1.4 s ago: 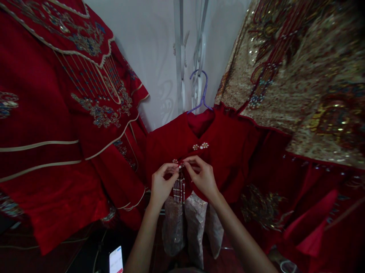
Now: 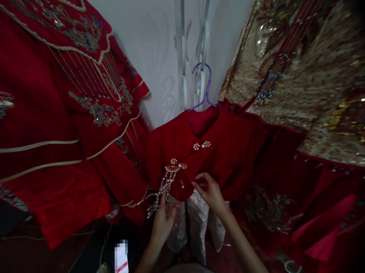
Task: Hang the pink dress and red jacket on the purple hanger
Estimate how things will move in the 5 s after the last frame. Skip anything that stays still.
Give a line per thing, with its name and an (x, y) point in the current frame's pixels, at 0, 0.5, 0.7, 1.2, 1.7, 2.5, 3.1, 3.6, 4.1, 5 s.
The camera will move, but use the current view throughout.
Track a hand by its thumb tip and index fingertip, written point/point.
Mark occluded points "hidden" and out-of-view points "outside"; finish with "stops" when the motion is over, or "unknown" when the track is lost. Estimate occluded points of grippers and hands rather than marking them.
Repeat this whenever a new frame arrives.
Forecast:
short red jacket with pearl clasps: (201, 152) (201, 152) (201, 151) (201, 152) (201, 152) (201, 153) (201, 152) (201, 152) (202, 152) (210, 155)
left hand: (175, 205)/(165, 191) (184, 194)/(184, 183) (186, 193)/(187, 183) (186, 192)/(186, 185) (188, 191)/(187, 187) (188, 189)/(184, 184) (188, 187)/(187, 186) (189, 186)/(187, 188) (177, 168)/(178, 164) (205, 152)/(204, 144)
right hand: (195, 182)/(196, 179) (194, 183)/(196, 178) (192, 183)/(194, 179) (194, 184)/(193, 181) (193, 185)/(192, 185) (205, 180)/(202, 177) (195, 184)/(194, 181) (196, 187)/(196, 188) (201, 202)/(201, 201) (218, 214)/(215, 214)

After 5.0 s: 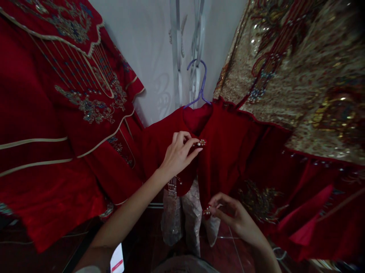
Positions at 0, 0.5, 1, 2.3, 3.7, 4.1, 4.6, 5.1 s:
short red jacket with pearl clasps: (204, 152) (201, 154) (196, 133) (148, 165) (159, 204) (179, 190) (181, 195) (182, 203)
pink sleeveless dress: (191, 214) (191, 214) (191, 214) (199, 179) (218, 218) (232, 217) (226, 210) (227, 206)
left hand: (199, 149)/(199, 141) (196, 142)/(197, 140) (170, 143)/(167, 136) (160, 131)/(162, 131) (175, 169)/(178, 173) (196, 149)/(202, 151) (194, 157)/(197, 159) (203, 159)/(204, 161)
right hand: (211, 208)/(209, 207) (221, 151)/(217, 143) (200, 146)/(221, 130) (234, 124)/(231, 127) (281, 161)/(281, 162) (304, 165)/(303, 166) (283, 139)/(285, 141) (257, 122)/(257, 125)

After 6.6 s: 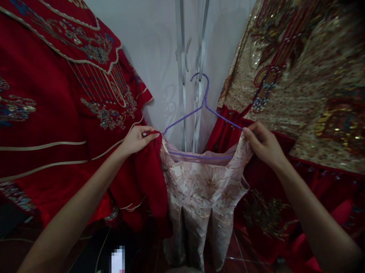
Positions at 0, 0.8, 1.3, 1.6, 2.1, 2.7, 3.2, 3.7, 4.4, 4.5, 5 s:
short red jacket with pearl clasps: (153, 174) (151, 160) (163, 126) (163, 126) (165, 128) (191, 138) (195, 136) (198, 138) (197, 140) (198, 141) (201, 136)
pink sleeveless dress: (202, 197) (200, 190) stops
left hand: (160, 135)/(161, 136) (162, 113)/(163, 114) (158, 104)/(165, 109) (155, 105)/(162, 109) (159, 108)/(165, 112) (165, 112)/(167, 114) (163, 120)/(163, 123) (157, 131)/(157, 127) (170, 137)/(169, 136) (170, 138)/(168, 138) (166, 137)/(163, 135)
right hand: (245, 131)/(248, 136) (243, 124)/(246, 132) (202, 146)/(199, 151) (192, 149)/(185, 155) (197, 150)/(191, 154) (236, 139)/(238, 138) (251, 134)/(248, 135) (256, 135)/(261, 126) (251, 142)/(257, 143) (241, 143)/(247, 143) (216, 144)/(222, 144)

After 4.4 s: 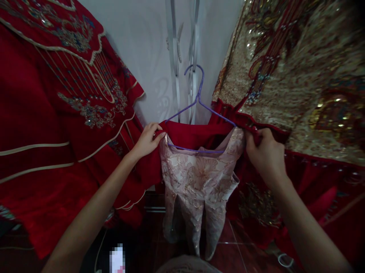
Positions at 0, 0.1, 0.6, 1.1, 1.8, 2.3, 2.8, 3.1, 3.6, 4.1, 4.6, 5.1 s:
short red jacket with pearl clasps: (193, 136) (193, 137) (196, 132) (201, 163) (200, 164) (200, 166) (201, 166) (201, 165) (201, 166) (199, 165) (198, 152) (196, 155)
left hand: (164, 133)/(163, 133) (165, 135)/(162, 135) (159, 134)/(157, 133) (200, 144)/(199, 140) (192, 152)/(188, 149) (195, 154)/(194, 152) (198, 155)/(196, 154) (198, 156)/(196, 155) (197, 158)/(198, 158) (197, 155)/(199, 155) (190, 154)/(199, 152) (173, 171)/(177, 170)
right hand: (247, 136)/(253, 137) (237, 138)/(243, 137) (212, 140)/(218, 140) (200, 143)/(203, 139) (200, 151)/(200, 144) (199, 149)/(195, 143) (200, 151)/(198, 143) (200, 152)/(197, 142) (201, 153)/(197, 142) (198, 152)/(198, 143) (212, 171)/(220, 171) (196, 201)/(201, 188)

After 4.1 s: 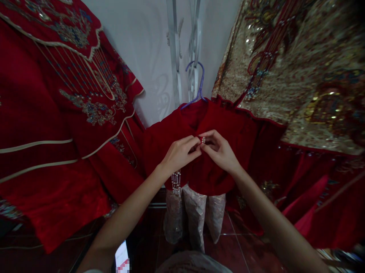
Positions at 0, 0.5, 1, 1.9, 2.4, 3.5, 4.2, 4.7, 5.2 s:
short red jacket with pearl clasps: (201, 158) (199, 146) (198, 148) stops
left hand: (199, 148)/(201, 148) (192, 148)/(200, 146) (175, 165)/(179, 164) (176, 166)/(174, 160) (177, 165)/(174, 158) (174, 164)/(173, 161) (178, 184)/(165, 171) (181, 179)/(177, 173) (183, 181)/(181, 177)
right hand: (200, 146)/(200, 137) (213, 164)/(221, 163) (199, 190)/(204, 179) (185, 163)/(185, 160) (182, 161)/(178, 158) (186, 159)/(181, 157) (194, 172)/(191, 168) (191, 172)/(191, 167) (187, 177)/(185, 176)

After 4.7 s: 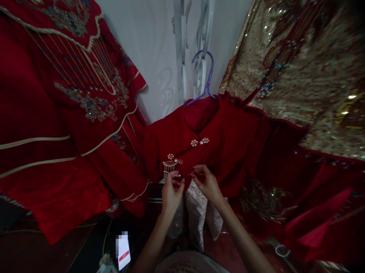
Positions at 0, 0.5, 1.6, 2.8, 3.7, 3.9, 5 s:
short red jacket with pearl clasps: (200, 148) (200, 148) (200, 149) (200, 149) (202, 151) (202, 151) (210, 158)
left hand: (183, 180)/(178, 173) (185, 183)/(183, 179) (178, 179)/(177, 174) (186, 183)/(184, 182) (177, 161)/(176, 160) (179, 160)/(180, 161) (191, 141)/(191, 132)
right hand: (194, 174)/(194, 169) (189, 180)/(188, 177) (202, 176)/(197, 175) (192, 184)/(192, 179) (206, 193)/(204, 183) (207, 195)/(204, 185) (219, 146)/(214, 135)

